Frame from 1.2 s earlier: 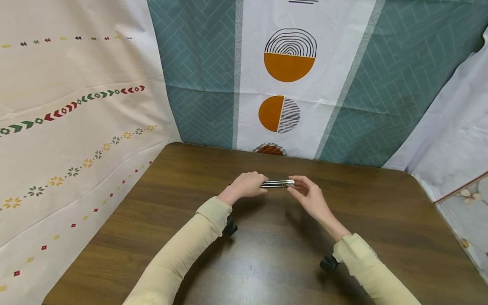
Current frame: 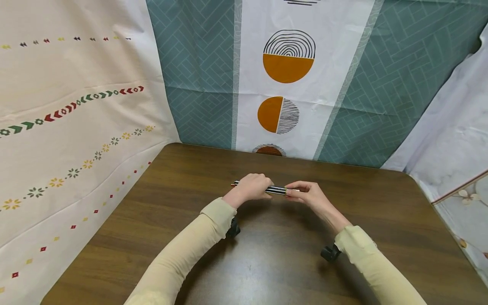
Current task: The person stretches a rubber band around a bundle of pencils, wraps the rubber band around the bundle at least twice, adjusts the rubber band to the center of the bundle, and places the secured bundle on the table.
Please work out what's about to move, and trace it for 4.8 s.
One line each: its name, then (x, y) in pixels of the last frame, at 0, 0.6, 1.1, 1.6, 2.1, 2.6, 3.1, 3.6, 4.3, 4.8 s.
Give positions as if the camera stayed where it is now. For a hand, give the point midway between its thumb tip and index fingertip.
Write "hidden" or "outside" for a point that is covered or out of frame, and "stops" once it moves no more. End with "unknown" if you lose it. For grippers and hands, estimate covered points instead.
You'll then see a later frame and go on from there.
right hand: (284, 190) (276, 191) (283, 191) (277, 192) (282, 191) (285, 194) (282, 195) (281, 196) (279, 197) (278, 197)

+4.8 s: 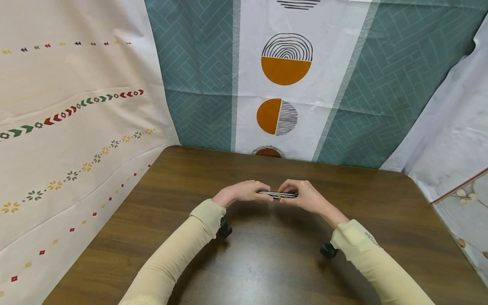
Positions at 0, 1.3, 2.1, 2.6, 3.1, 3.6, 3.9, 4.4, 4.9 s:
left hand: (268, 201) (262, 200) (261, 193) (259, 189) (257, 192) (253, 191) (256, 192) (257, 186) (260, 187)

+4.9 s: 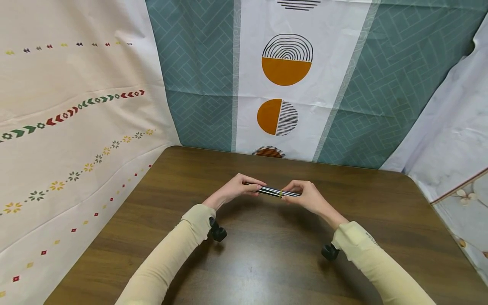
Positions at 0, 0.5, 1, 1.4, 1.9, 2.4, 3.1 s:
bundle of striped pencils: (272, 192) (270, 195) (271, 195) (271, 195) (269, 201) (263, 193) (238, 193)
yellow-green rubber band: (281, 194) (279, 198) (280, 197) (277, 195) (274, 200) (265, 193) (239, 192)
left hand: (260, 187) (261, 190) (263, 191) (261, 193) (260, 205) (252, 202) (229, 202)
right hand: (280, 196) (276, 199) (278, 198) (280, 198) (276, 199) (279, 181) (305, 191)

